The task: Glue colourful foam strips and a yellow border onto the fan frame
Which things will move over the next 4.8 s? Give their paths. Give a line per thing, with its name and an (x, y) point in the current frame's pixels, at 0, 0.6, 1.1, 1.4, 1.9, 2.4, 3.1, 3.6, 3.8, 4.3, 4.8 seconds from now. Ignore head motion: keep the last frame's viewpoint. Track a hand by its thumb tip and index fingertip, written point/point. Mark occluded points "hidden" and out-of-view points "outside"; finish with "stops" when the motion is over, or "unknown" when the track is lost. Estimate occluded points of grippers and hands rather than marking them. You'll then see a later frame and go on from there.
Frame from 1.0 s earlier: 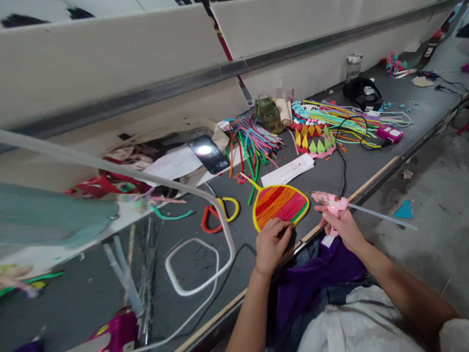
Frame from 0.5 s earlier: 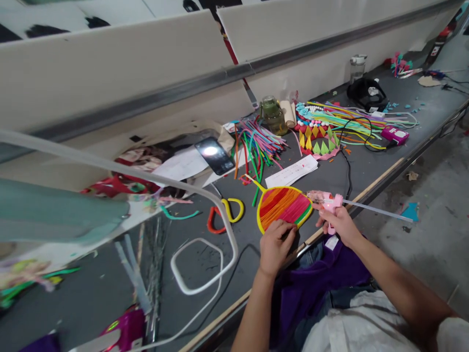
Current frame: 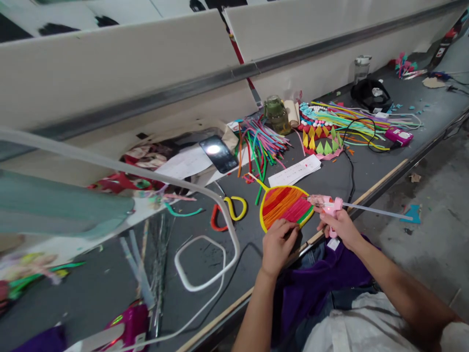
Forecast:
pink hot glue gun: (330, 205) (336, 219) (329, 233) (329, 233) (330, 232) (330, 231) (333, 228) (335, 226) (336, 226) (338, 223) (339, 220)
right hand: (318, 214)/(312, 210) (325, 229)/(320, 230) (322, 242)/(311, 224) (321, 242)/(311, 225) (321, 241)/(310, 223) (322, 239)/(312, 223) (324, 237)/(313, 222) (326, 235)/(316, 219) (327, 233)/(317, 219) (328, 232)/(318, 219) (328, 229)/(321, 221)

